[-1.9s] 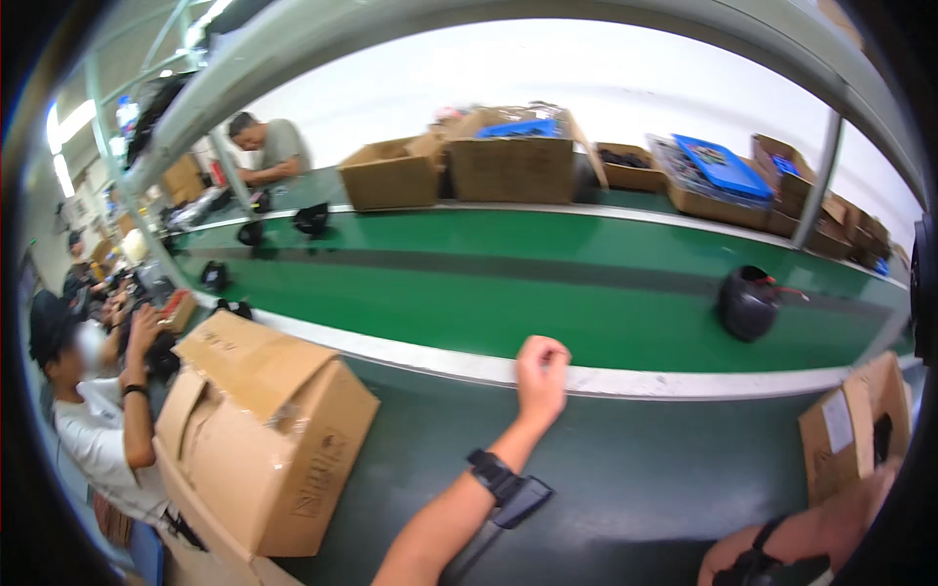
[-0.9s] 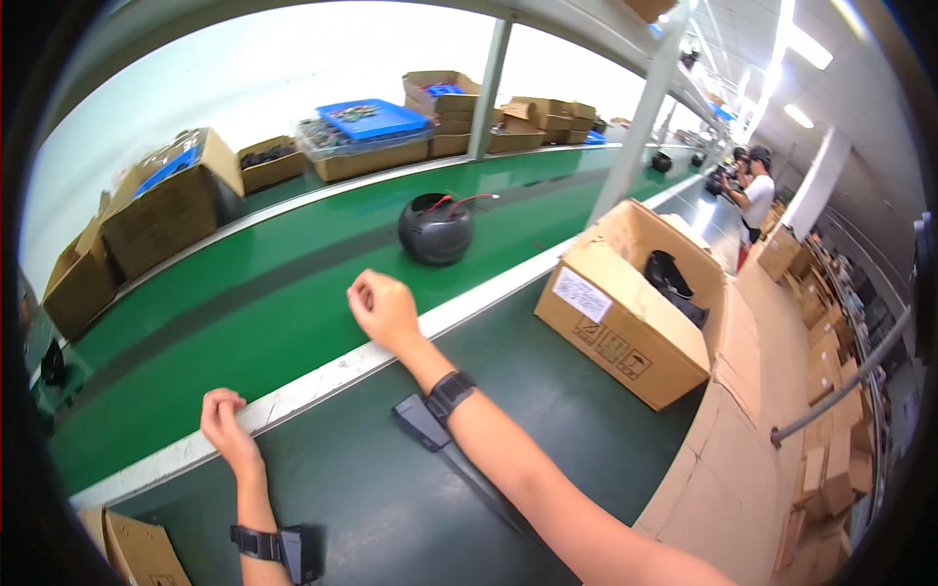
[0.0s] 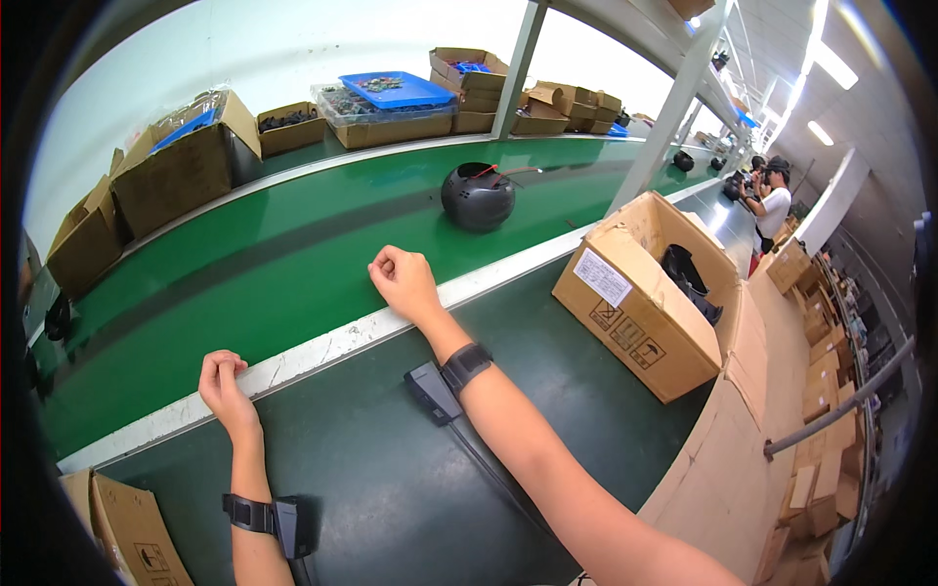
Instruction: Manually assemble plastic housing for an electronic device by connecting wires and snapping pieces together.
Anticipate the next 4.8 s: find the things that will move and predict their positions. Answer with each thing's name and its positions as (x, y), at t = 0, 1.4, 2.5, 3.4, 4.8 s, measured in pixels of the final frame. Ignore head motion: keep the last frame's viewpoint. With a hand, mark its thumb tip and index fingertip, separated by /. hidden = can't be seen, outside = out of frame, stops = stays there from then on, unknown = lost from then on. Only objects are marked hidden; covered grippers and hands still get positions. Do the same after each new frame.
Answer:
left hand: (225, 354)/(235, 364) (239, 348)/(247, 370) (252, 339)/(261, 357) stops
right hand: (373, 265)/(380, 270) (388, 251)/(395, 259) (400, 245)/(407, 254) (399, 246)/(407, 255) (402, 253)/(409, 262)

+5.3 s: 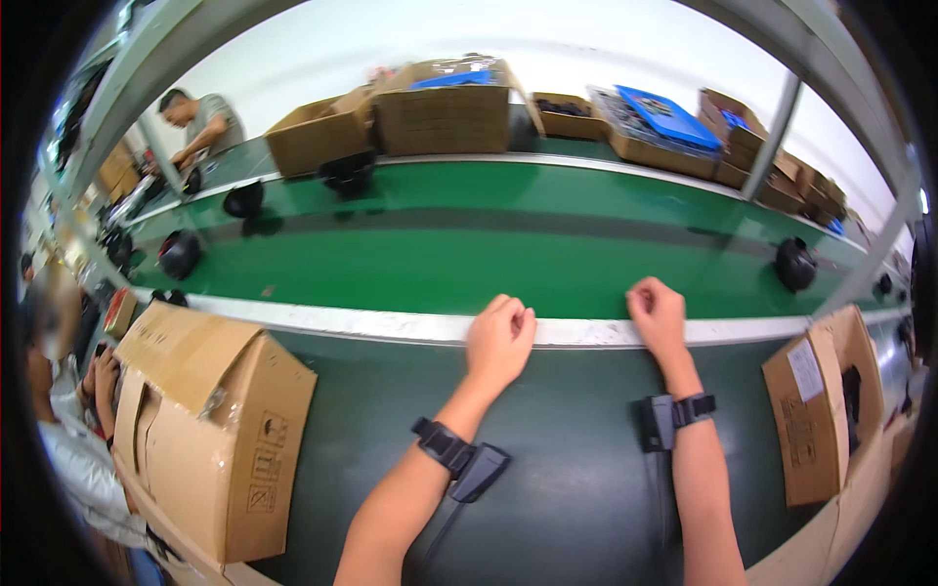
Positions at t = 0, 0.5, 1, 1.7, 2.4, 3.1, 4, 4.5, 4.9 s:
black plastic half shell: (347, 171) (347, 171) (347, 171) (347, 171) (347, 171) (347, 171) (347, 171) (471, 148) (398, 204)
left hand: (533, 314)/(522, 324) (553, 346)/(553, 310) (534, 333)/(525, 309) (532, 334)/(531, 309) (512, 297)/(514, 288) (468, 321)/(465, 314) (473, 304)/(466, 316) (486, 299)/(482, 311) (492, 305)/(485, 296)
right hand: (634, 295)/(638, 294) (597, 328)/(618, 290) (594, 331)/(611, 303) (597, 327)/(620, 303) (614, 311)/(638, 290) (604, 323)/(612, 305) (449, 191)/(434, 184) (445, 199)/(436, 187) (348, 195)/(357, 175)

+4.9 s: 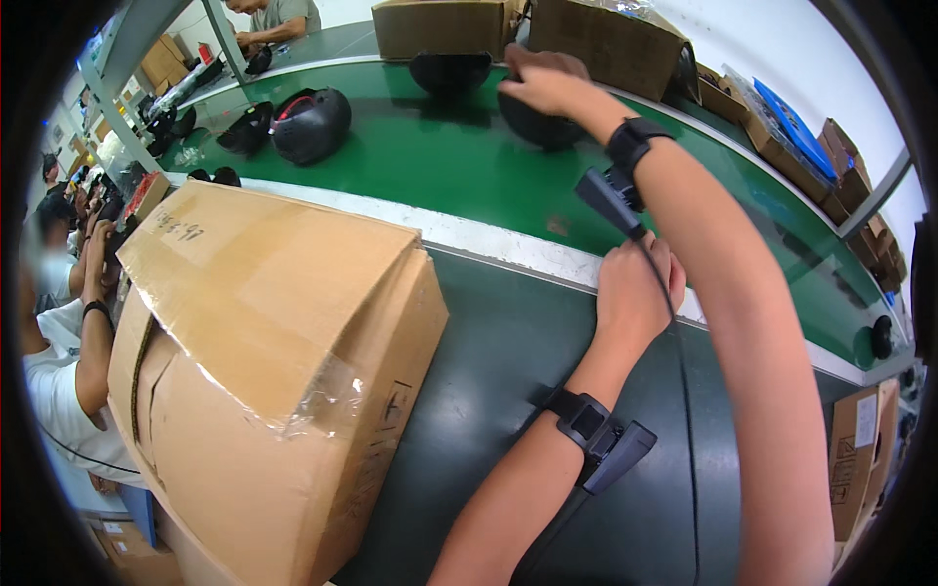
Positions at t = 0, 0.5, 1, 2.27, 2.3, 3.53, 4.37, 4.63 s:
black plastic half shell: (542, 117) (527, 126) (538, 129) hidden hidden (869, 488) (843, 531) hidden
black plastic half shell: (450, 73) (450, 73) (479, 79) hidden hidden (877, 462) stops
left hand: (668, 266)/(662, 254) (676, 265)/(671, 272) (675, 270)/(668, 281) (627, 240)/(613, 248) (627, 240)/(612, 248) (597, 240)/(583, 253) (592, 230)/(577, 247) (587, 226)/(572, 244)
right hand: (503, 86)/(515, 68) (498, 95)/(486, 52) (497, 104)/(508, 99) unknown

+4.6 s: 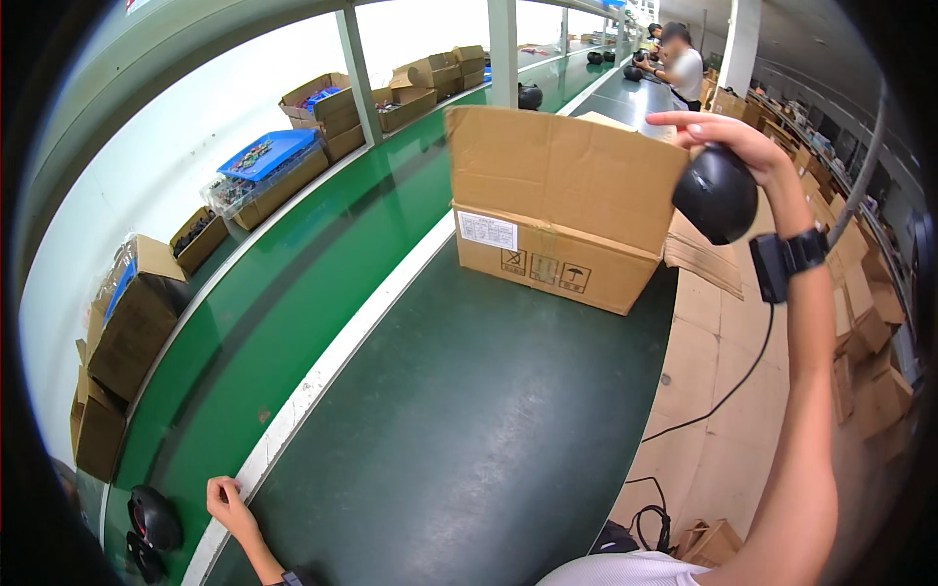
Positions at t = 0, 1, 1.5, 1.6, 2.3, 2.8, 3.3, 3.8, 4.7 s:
black plastic half shell: (715, 193) (612, 375) (734, 325) (737, 260) (289, 542) (282, 454) (273, 495) (280, 503) (313, 439)
black half shell with speaker and red wires: (142, 557) (142, 557) (142, 557) (142, 557) (142, 557) (142, 557) (142, 557) (142, 557) (334, 489)
left hand: (222, 475)/(232, 490) (222, 483)/(230, 493) (223, 485)/(233, 498) (227, 480)/(237, 493) (234, 477)/(244, 488) (222, 470)/(242, 477) (223, 473)/(238, 481) (195, 535)/(157, 525) (352, 555)/(332, 531)
right hand: (685, 141)/(653, 143) (558, 364)/(560, 367) (698, 182)/(641, 264) (797, 166)/(697, 236) outside/(320, 544) (249, 385)/(253, 407) (271, 470)/(246, 449) (284, 487)/(255, 466) (342, 444)/(320, 398)

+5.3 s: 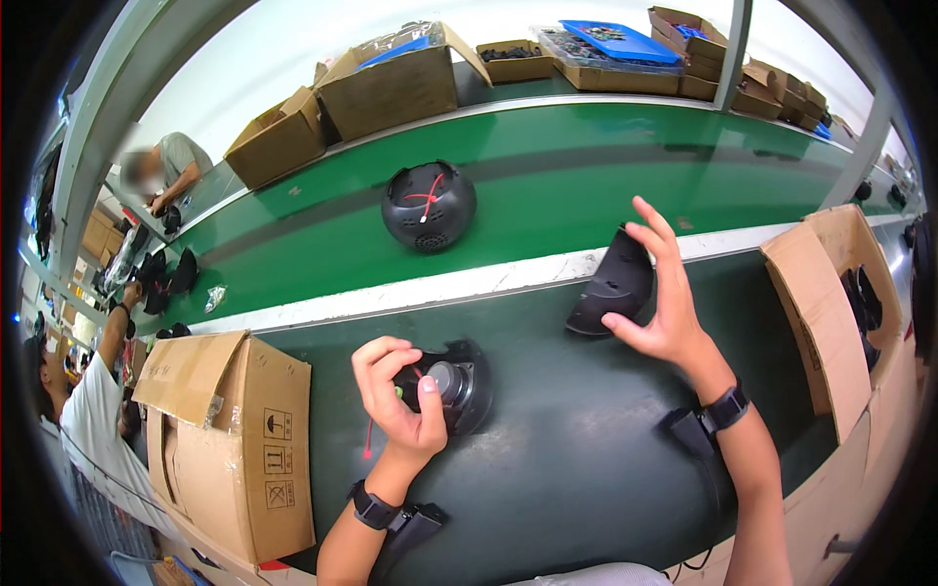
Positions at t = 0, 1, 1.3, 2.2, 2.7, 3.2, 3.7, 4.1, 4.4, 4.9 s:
black plastic half shell: (616, 287) (656, 294) stops
black half shell with speaker and red wires: (447, 387) (483, 351) (468, 363) (485, 357) (494, 369) (503, 374) (516, 381) stops
left hand: (427, 378)/(411, 352) (530, 401)/(518, 366) (534, 399)/(520, 370) (508, 389)/(516, 373) (486, 373)/(501, 357) (491, 378)/(507, 359) (503, 385)/(528, 368) (499, 390)/(526, 369) (498, 390)/(524, 364) (492, 384)/(522, 355)
right hand: (605, 319)/(623, 234) (537, 385)/(534, 361) (542, 378)/(538, 373) (499, 388)/(499, 369) (543, 327)/(547, 316) (542, 359)/(536, 349) (545, 346)/(521, 305) (541, 352)/(514, 313) (542, 353)/(521, 318) (545, 361)/(521, 320)

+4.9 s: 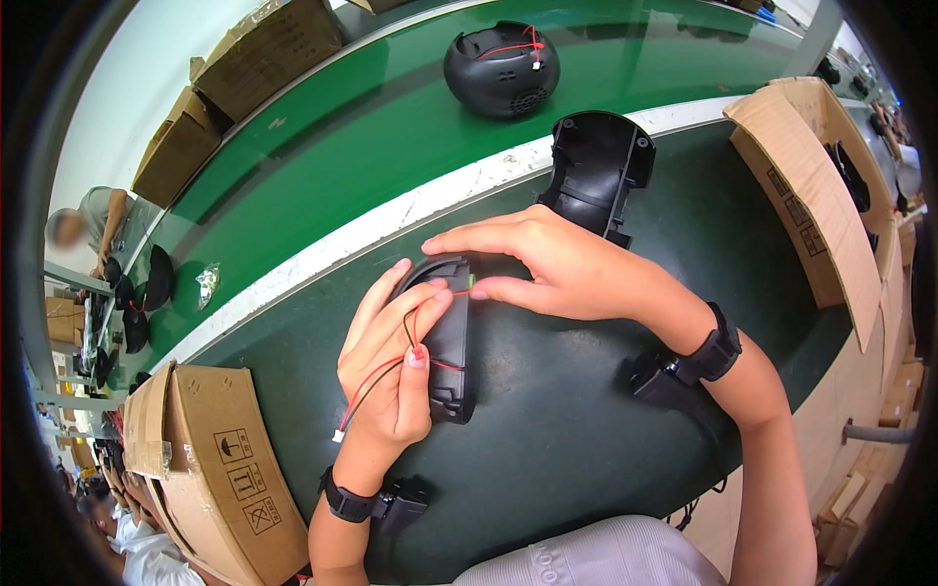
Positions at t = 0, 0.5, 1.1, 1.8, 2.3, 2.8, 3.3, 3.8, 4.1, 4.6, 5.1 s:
black plastic half shell: (598, 173) (598, 173) (547, 223) (515, 311) (512, 336) (503, 334) (489, 341) (480, 349) (470, 355) (459, 355) (468, 382)
black half shell with speaker and red wires: (440, 340) (448, 327) (445, 332) (438, 338) (437, 341) (434, 347) (417, 354) (400, 359) (408, 359) (395, 360) (408, 358)
left hand: (418, 341)/(448, 294) (417, 337)/(447, 290) (419, 335)/(446, 287) (423, 338)/(446, 295) (424, 347)/(441, 300) (425, 360)/(442, 314) (415, 369)/(428, 323) (461, 451)/(350, 319) (504, 434)/(342, 333) (482, 423)/(332, 332) (484, 444)/(354, 328)
right hand: (481, 293)/(439, 250) (496, 268)/(466, 211) (577, 204)/(573, 154) (518, 229)/(470, 221) (520, 261)/(475, 236) (508, 255)/(446, 240) (498, 269)/(441, 256) (495, 278)/(446, 252) (487, 289)/(439, 260) (476, 289)/(432, 259) (470, 284)/(408, 278)

